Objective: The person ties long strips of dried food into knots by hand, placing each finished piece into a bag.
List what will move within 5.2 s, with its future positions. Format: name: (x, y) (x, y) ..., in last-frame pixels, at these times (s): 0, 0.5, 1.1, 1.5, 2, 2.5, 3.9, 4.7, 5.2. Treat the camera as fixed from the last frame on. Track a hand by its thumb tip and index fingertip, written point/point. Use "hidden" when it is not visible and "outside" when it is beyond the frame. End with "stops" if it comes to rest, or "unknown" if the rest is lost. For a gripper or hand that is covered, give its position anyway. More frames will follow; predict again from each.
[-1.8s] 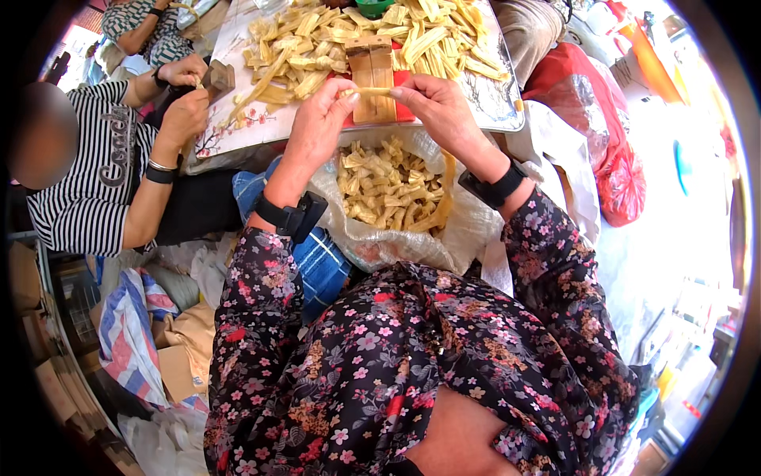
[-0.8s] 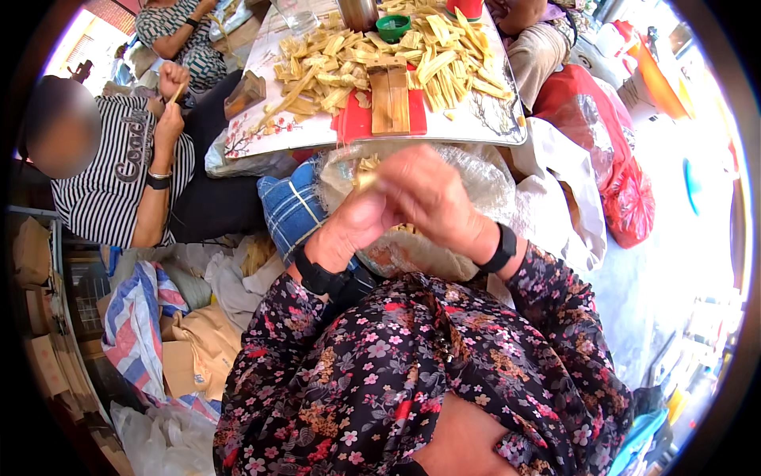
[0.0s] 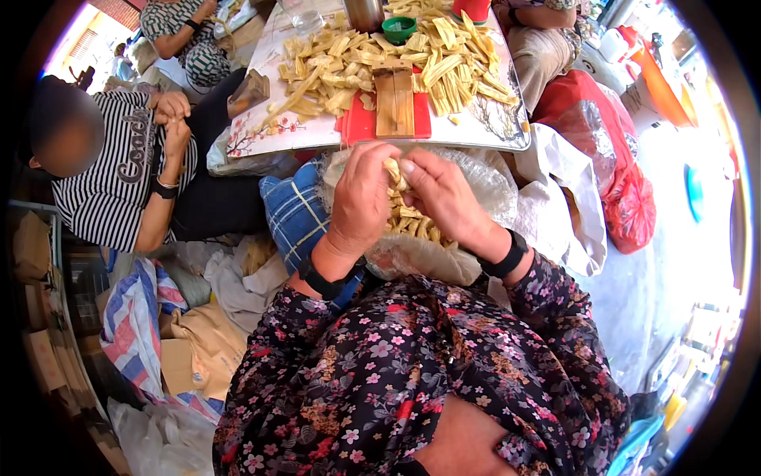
short yellow dried tofu skin strip: (394, 173) (396, 180) (414, 162) (401, 184) (402, 115) (413, 116) (392, 171) (404, 176) (411, 188)
left hand: (385, 172)/(396, 153) (392, 173)/(394, 169) (386, 168)/(382, 150) (385, 180)/(394, 168) (386, 115)/(392, 110) (390, 120)/(387, 113) (385, 168)/(390, 161) (395, 182)/(391, 169) (398, 192)/(404, 165)
right hand: (407, 176)/(405, 187) (409, 191)/(405, 197) (453, 148)/(447, 159) (411, 186)/(416, 198) (423, 120)/(428, 132) (425, 114)/(433, 124) (403, 188)/(404, 176) (428, 179)/(419, 184) (424, 192)/(426, 200)

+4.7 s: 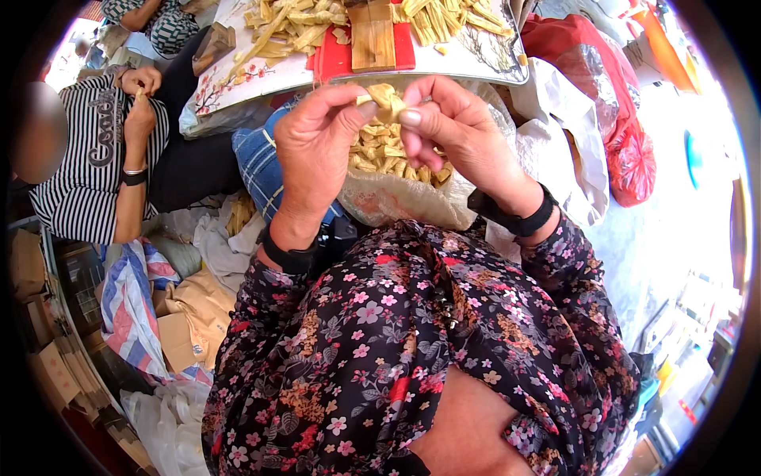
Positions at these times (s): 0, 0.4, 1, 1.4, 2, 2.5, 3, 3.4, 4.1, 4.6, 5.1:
short yellow dried tofu skin strip: (384, 100) (395, 116) (379, 43) (378, 19) (374, 69) hidden hidden hidden hidden hidden hidden
long yellow dried tofu skin strip: hidden hidden hidden hidden hidden hidden hidden hidden hidden (561, 120) (449, 158)
left hand: (373, 109)/(367, 92) (378, 123)/(384, 86) (371, 53)/(378, 48) (364, 23)/(368, 18) (369, 81)/(370, 81) (372, 203)/(394, 182) (409, 102)/(419, 89) (410, 131)/(416, 97) (381, 140)/(375, 104) (340, 160)/(339, 121) (370, 126)/(395, 157)
right hand: (417, 102)/(406, 109) (413, 121)/(415, 131) (408, 41)/(403, 50) (403, 16)/(402, 27) (426, 29)/(437, 22) (559, 81)/(554, 79) (591, 135)/(586, 133) (568, 118)/(564, 116) (547, 122)/(546, 118) (571, 118)/(563, 119) (449, 238)/(423, 223)

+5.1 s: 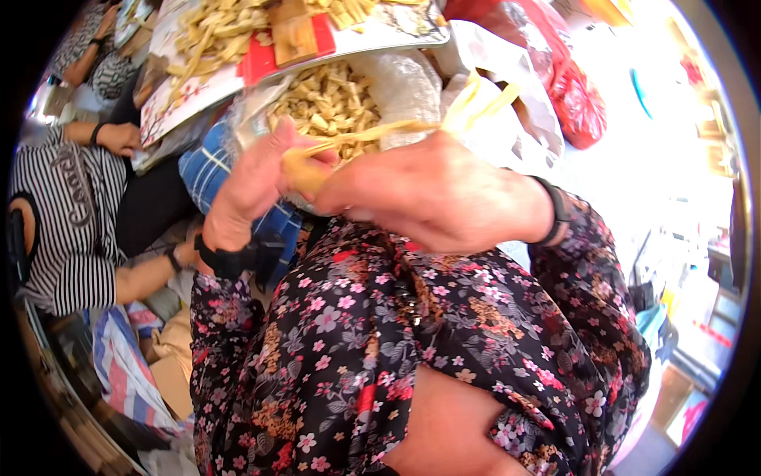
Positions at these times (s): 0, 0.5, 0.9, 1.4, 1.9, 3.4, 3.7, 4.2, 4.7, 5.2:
long yellow dried tofu skin strip: (369, 134) (326, 133) (325, 79) (317, 104) (319, 67) (290, 83) (318, 101) (302, 109) (270, 67) (274, 14)
left hand: (285, 124)/(324, 150) (203, 93)/(228, 81) (152, 119)/(173, 109) (314, 92)/(327, 87) (293, 96)/(317, 90) (280, 101)/(283, 87) (270, 111)/(277, 104) (298, 136)/(300, 102) (269, 70)/(268, 64) (255, 20)/(263, 21)
right hand: (376, 225)/(336, 215) (436, 183)/(411, 160) (511, 56)/(507, 51) (309, 98)/(295, 84) (290, 144)/(279, 135) (304, 90)/(294, 95) (331, 57)/(322, 88) (306, 101)/(317, 111) (283, 66)/(302, 82) (298, 3)/(319, 18)

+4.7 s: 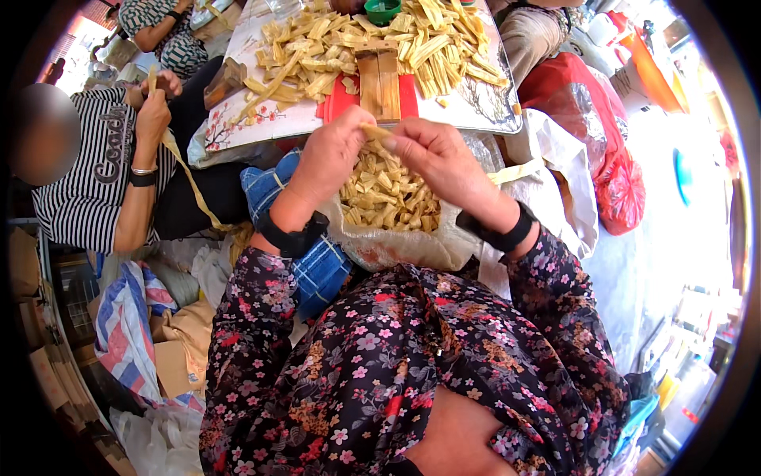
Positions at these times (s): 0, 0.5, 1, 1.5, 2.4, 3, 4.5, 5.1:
long yellow dried tofu skin strip: (376, 132) (382, 82) (397, 98) (385, 159) (377, 170) (396, 155) (374, 69) (444, 166)
left hand: (372, 133)/(372, 126) (367, 83)/(370, 83) (372, 143)/(367, 130) (385, 165)/(399, 164) (373, 162)/(373, 148) (357, 158)/(357, 145) (360, 80)/(361, 76) (388, 168)/(409, 175)
right hand: (391, 140)/(398, 154) (403, 80)/(414, 95) (410, 113)/(420, 117) (388, 182)/(389, 172) (393, 178)/(378, 176) (457, 115)/(431, 141) (394, 68)/(403, 84) (378, 186)/(370, 169)

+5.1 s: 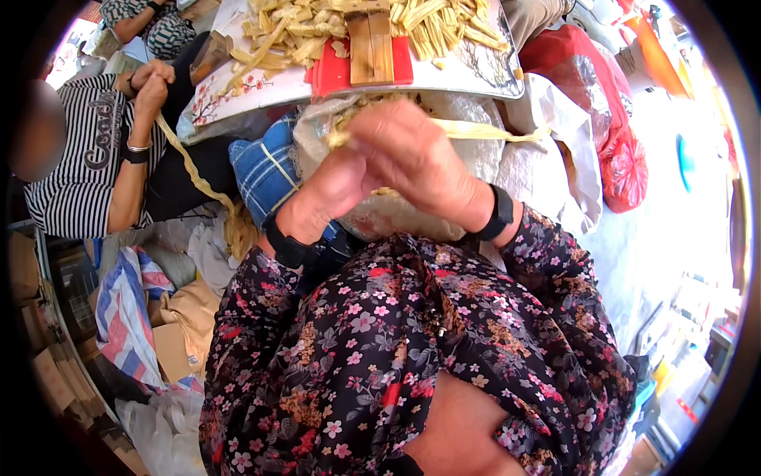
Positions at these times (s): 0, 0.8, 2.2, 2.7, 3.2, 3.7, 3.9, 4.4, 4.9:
long yellow dried tofu skin strip: (446, 129) (356, 134) (403, 118) (384, 129) (370, 60) (370, 33) (406, 49) (454, 150) (418, 74)
left hand: (382, 132)/(406, 139) (336, 127)/(345, 98) (369, 127)/(375, 151) (365, 140)/(369, 122) (352, 72)/(356, 63) (352, 39)/(354, 39) (345, 69)/(342, 64) (453, 127)/(470, 159) (410, 98)/(396, 81)
right hand: (371, 151)/(361, 132) (385, 108)/(359, 125) (433, 75)/(421, 99) (388, 134)/(398, 144) (396, 66)/(407, 86) (394, 35)/(405, 47) (415, 53)/(425, 62) (361, 227)/(362, 214) (427, 360)/(424, 335)

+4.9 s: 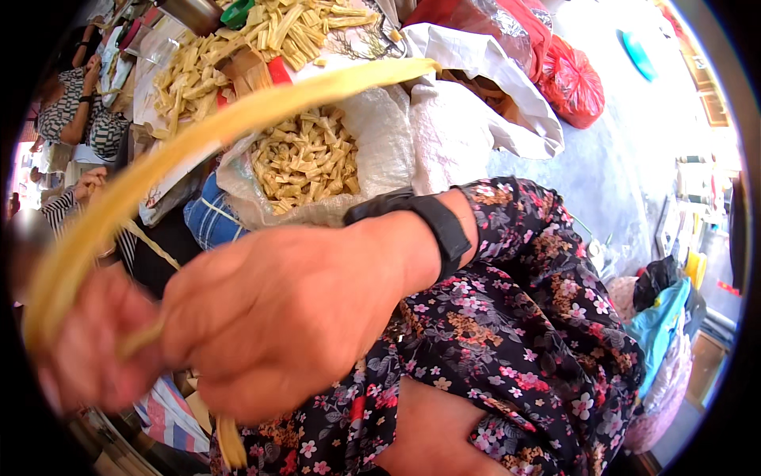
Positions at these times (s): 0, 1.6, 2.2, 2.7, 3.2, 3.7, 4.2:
long yellow dried tofu skin strip: (202, 137) (227, 189) (231, 160) (260, 181) (230, 163) (228, 92) (298, 158)
left hand: (255, 136)/(246, 121) (227, 185)/(221, 167) (231, 175)/(231, 169) (251, 188)/(240, 157) (225, 156)/(224, 145) (215, 103)/(222, 96) (243, 152)/(246, 144)
right hand: (244, 399)/(227, 380) (237, 198)/(254, 185) (240, 156)/(248, 166) (254, 161)/(266, 168) (236, 178)/(256, 183) (244, 85)/(267, 91) (258, 106)/(269, 99)

